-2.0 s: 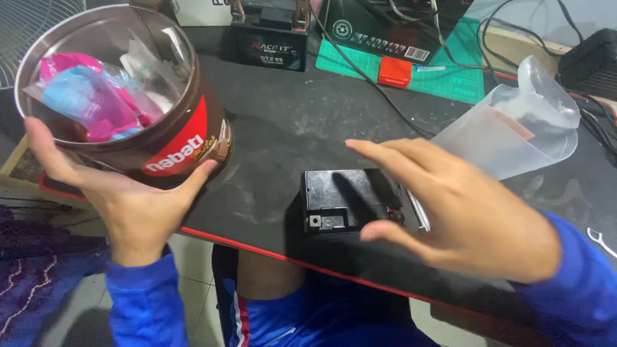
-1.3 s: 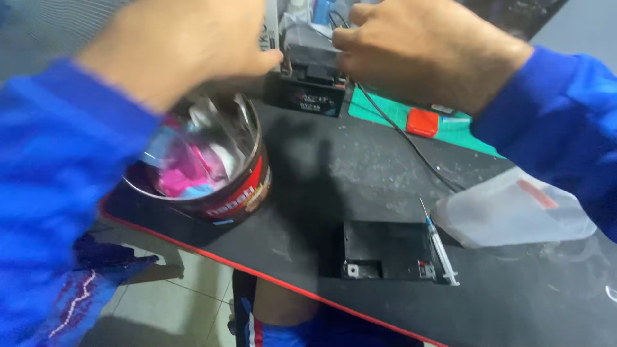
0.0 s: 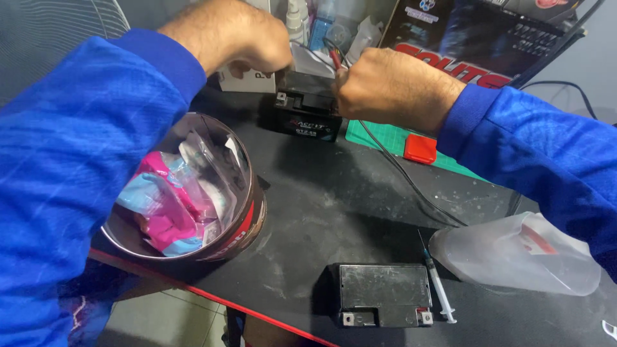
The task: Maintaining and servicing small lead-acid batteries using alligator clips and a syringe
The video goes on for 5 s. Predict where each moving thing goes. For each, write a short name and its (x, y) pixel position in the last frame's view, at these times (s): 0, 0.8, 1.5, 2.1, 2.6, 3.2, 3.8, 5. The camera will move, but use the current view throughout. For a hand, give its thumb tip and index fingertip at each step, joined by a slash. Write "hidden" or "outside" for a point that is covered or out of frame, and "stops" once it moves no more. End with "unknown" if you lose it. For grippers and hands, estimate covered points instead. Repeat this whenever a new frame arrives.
charger cable with alligator clips: (335, 62) (330, 73) (333, 75) (347, 101) (359, 111) (360, 114) (372, 124) (368, 110)
left hand: (290, 69)/(267, 76) (281, 112)/(301, 64) (283, 110)/(296, 85) (364, 89)/(329, 77) (344, 91)/(340, 93) (361, 76)/(337, 90) (374, 85)/(366, 80) (362, 143)/(332, 92)
right hand: (364, 82)/(366, 99) (356, 80)/(358, 98) (354, 89)/(356, 90) (385, 156)/(427, 162) outside/(393, 316) outside/(362, 271) (379, 345)/(361, 269) (391, 345)/(382, 254)

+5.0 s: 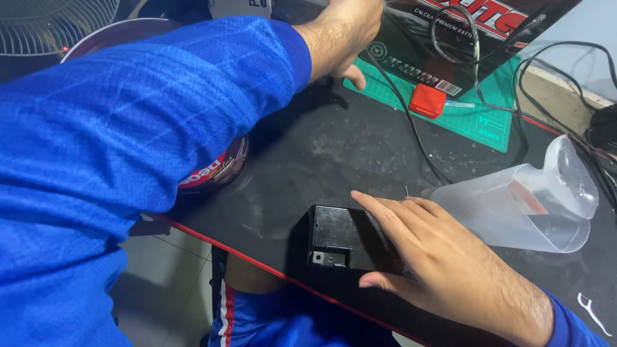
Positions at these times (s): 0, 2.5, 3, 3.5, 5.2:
charger cable with alligator clips: (370, 54) (374, 45) (370, 50) (365, 55) (336, 162)
left hand: (360, 93)/(333, 30) (330, 29)/(307, 10) unknown

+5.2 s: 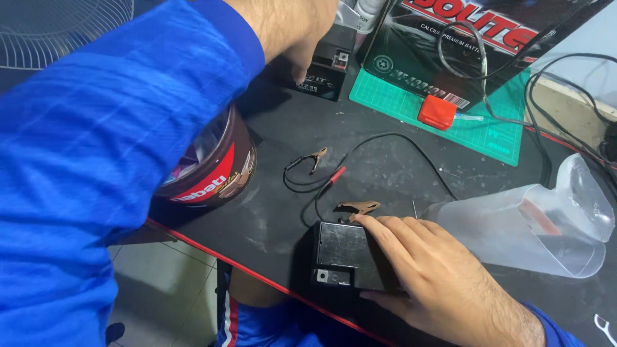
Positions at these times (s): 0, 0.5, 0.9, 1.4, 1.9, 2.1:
black Race It battery: hidden (321, 70) (336, 122) (382, 285) (268, 330) (285, 339)
right hand: (361, 297)/(357, 220) (361, 296)/(355, 221) (366, 292)/(356, 222) (353, 299)/(358, 223) outside/(385, 281) outside/(358, 313)

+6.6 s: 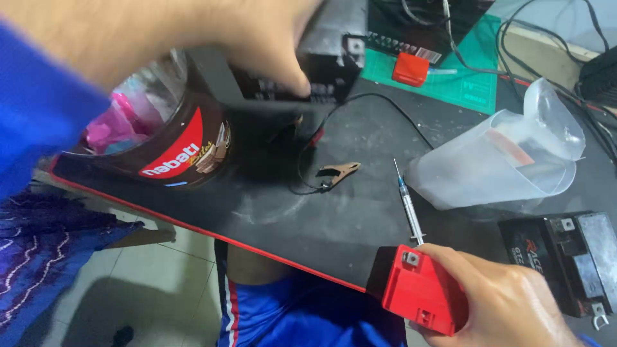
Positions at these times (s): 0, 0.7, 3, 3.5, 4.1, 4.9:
black Rossi battery: (308, 56) (257, 32) stops
red battery: (422, 291) (376, 267) (369, 224) (369, 225) (356, 224) (333, 214)
left hand: (297, 82)/(316, 12) (251, 57)/(245, 11) (361, 266)/(340, 182) (360, 261)/(338, 179) (330, 241)/(320, 188) (168, 170)/(130, 119)
right hand: (429, 331)/(419, 246) (360, 307)/(370, 227) unknown

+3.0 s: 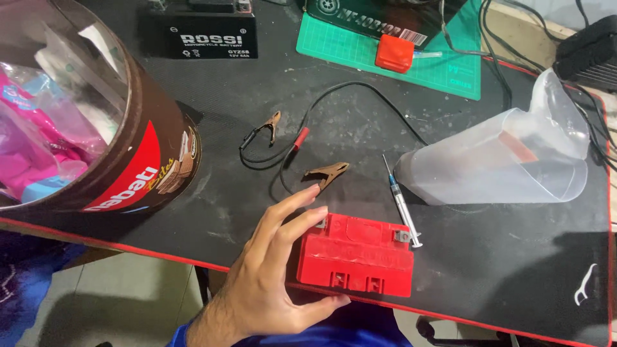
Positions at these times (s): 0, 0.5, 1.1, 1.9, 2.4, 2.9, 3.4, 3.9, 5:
black Rossi battery: (204, 29) (204, 29) (204, 29) (204, 29) (204, 16) (217, 22) (309, 125) (292, 135) (292, 135)
red battery: (357, 255) (358, 256) (344, 254) (315, 243) stops
charger cable with alligator clips: (301, 139) (301, 139) (301, 139) (286, 149) (303, 134) (361, 145) (418, 103) (393, 59) (303, 187)
left hand: (350, 298)/(321, 211) (348, 292)/(319, 206) (313, 272)/(298, 214) (89, 251)/(12, 193) (201, 30)/outside (204, 52)/outside (288, 131)/(287, 99) (346, 105)/(367, 82) (198, 123)/outside

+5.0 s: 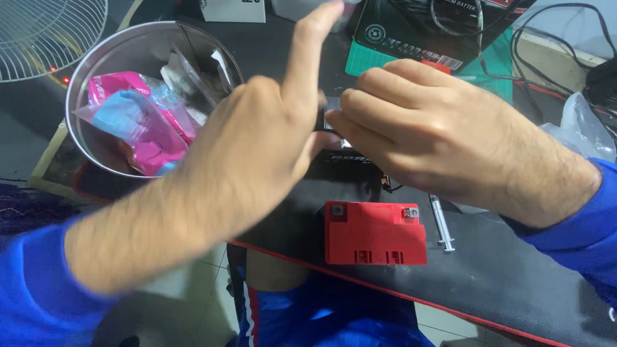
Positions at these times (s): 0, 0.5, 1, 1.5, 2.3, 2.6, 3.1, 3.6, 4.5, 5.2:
charger cable with alligator clips: (388, 179) (389, 182) (389, 180) (389, 182) (383, 185) (383, 174) (392, 120) (392, 119) (384, 181) (391, 180)
left hand: (304, 126)/(340, 19) (295, 180)/(300, 112) (303, 179)/(308, 114) (311, 171)/(311, 109) (323, 159)/(320, 104) (312, 144)/(321, 113) (346, 127)/(317, 138) (322, 150)/(321, 117) (312, 153)/(318, 121) (309, 159)/(321, 116)
right hand: (354, 124)/(344, 118) (356, 118)/(359, 139) (346, 124)/(376, 149) (343, 133)/(353, 145) (327, 124)/(342, 140) (347, 117)/(306, 108) (413, 200)/(448, 208) (400, 151)/(386, 147) (339, 129)/(359, 146) (384, 127)/(385, 134)

